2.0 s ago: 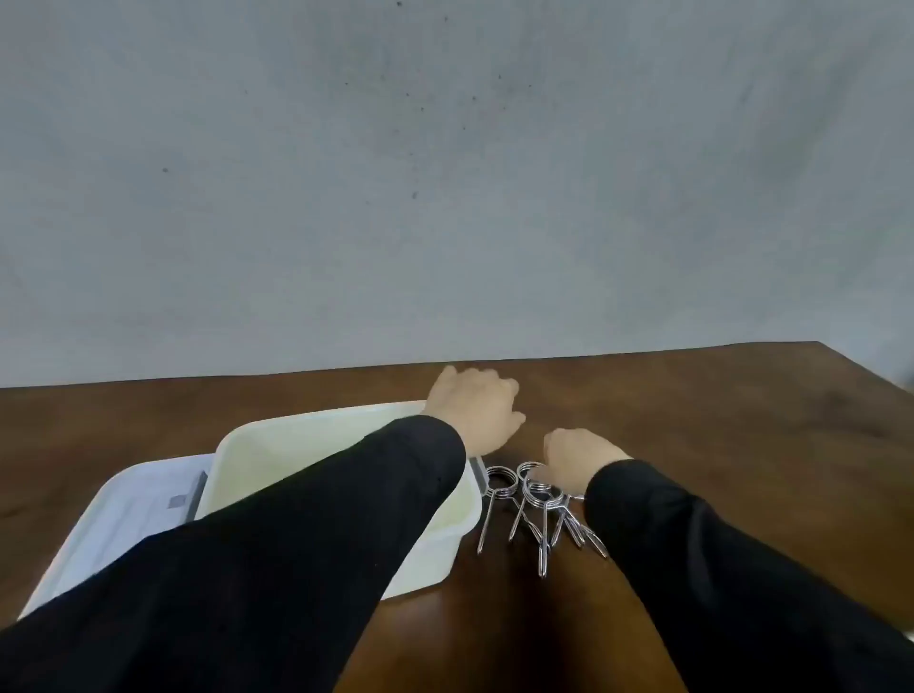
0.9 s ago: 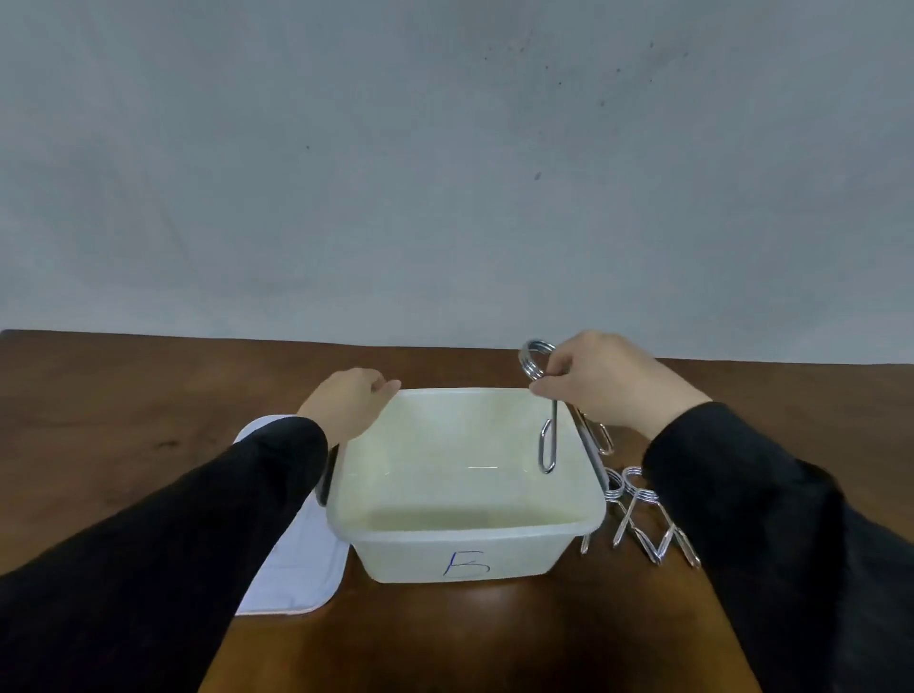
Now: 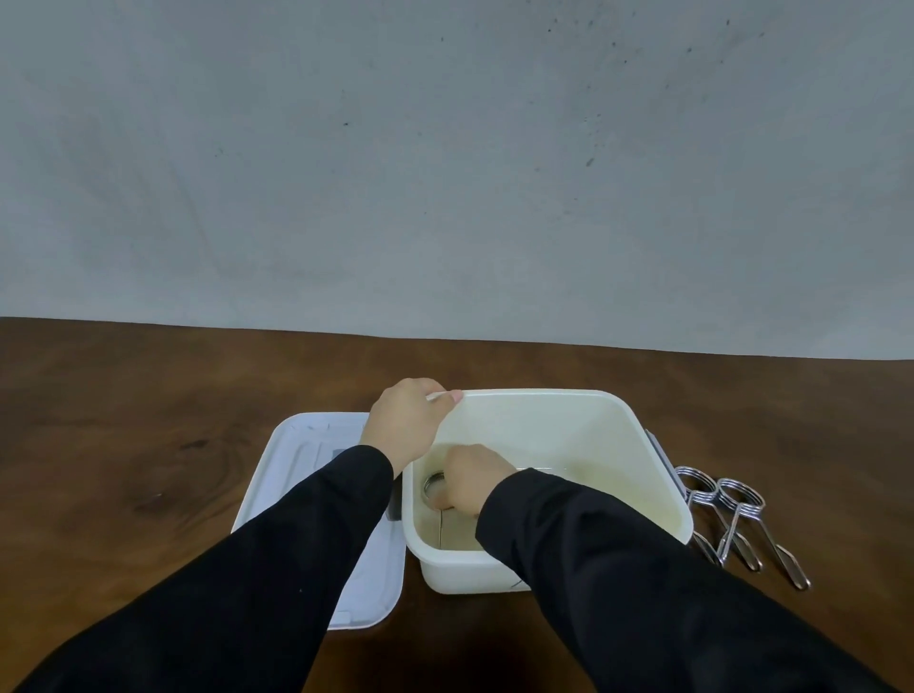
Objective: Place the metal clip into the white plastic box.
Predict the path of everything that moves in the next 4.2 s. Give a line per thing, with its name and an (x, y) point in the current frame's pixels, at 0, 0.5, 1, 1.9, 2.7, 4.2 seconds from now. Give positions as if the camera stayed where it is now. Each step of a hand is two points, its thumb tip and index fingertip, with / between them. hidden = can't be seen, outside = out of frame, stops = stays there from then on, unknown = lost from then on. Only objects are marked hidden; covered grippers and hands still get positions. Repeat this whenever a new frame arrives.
metal spring clip: (697, 497) (692, 496) (687, 494) (685, 479) (692, 459) (437, 489)
right hand: (439, 488)/(451, 487) (632, 363)/(631, 388) (677, 493)/(698, 495) (689, 472)/(689, 487) (693, 448)/(687, 462) (431, 476)/(442, 466)

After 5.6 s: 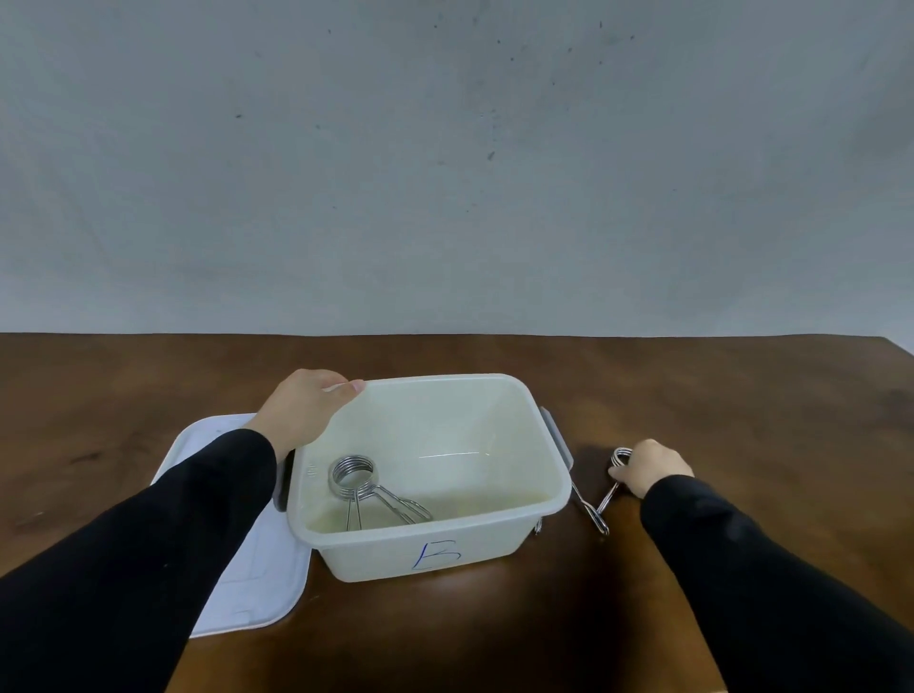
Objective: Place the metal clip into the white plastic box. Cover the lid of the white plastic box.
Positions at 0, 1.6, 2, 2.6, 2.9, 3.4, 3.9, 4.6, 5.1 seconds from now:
metal spring clip: (621, 473) (458, 478) stops
metal spring clip: (577, 494) (577, 494) (577, 494) (561, 486) (560, 330) (446, 457) (447, 469) (453, 464) (453, 464)
left hand: (359, 378)/(355, 397) (359, 377)/(354, 395) (361, 377)/(355, 394) (360, 377)/(355, 397) (360, 377)/(355, 396) (360, 377)/(357, 396) (359, 376)/(357, 393) (261, 458)/(264, 454) (273, 602)/(273, 633)
right hand: (610, 473)/(635, 477) (451, 446)/(472, 452) (555, 394)/(568, 414) (559, 461)/(561, 465) (558, 328)/(569, 350) (449, 456)/(466, 445) (441, 472)/(466, 453) (407, 488)/(434, 506) (407, 500)/(439, 526)

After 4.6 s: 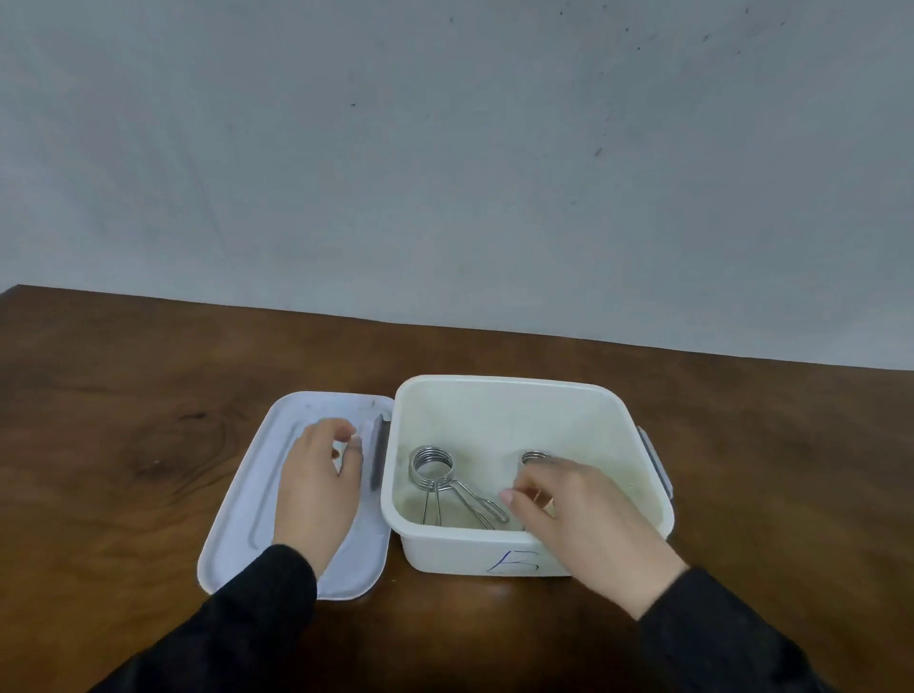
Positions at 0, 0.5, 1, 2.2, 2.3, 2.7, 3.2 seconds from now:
white plastic box lid: (300, 486) (306, 482) (333, 297) (512, 454) stops
left hand: (354, 439)/(357, 436) (359, 580)/(354, 609) (182, 359)/(202, 370) (421, 404)/(399, 380) (426, 403)/(383, 387) (424, 422)/(406, 399) (417, 424)/(392, 371)
right hand: (502, 491)/(526, 513) (505, 504)/(532, 535) (557, 429)/(563, 380) (626, 441)/(641, 424) (624, 441)/(642, 436) (624, 463)/(624, 435) (630, 463)/(651, 421)

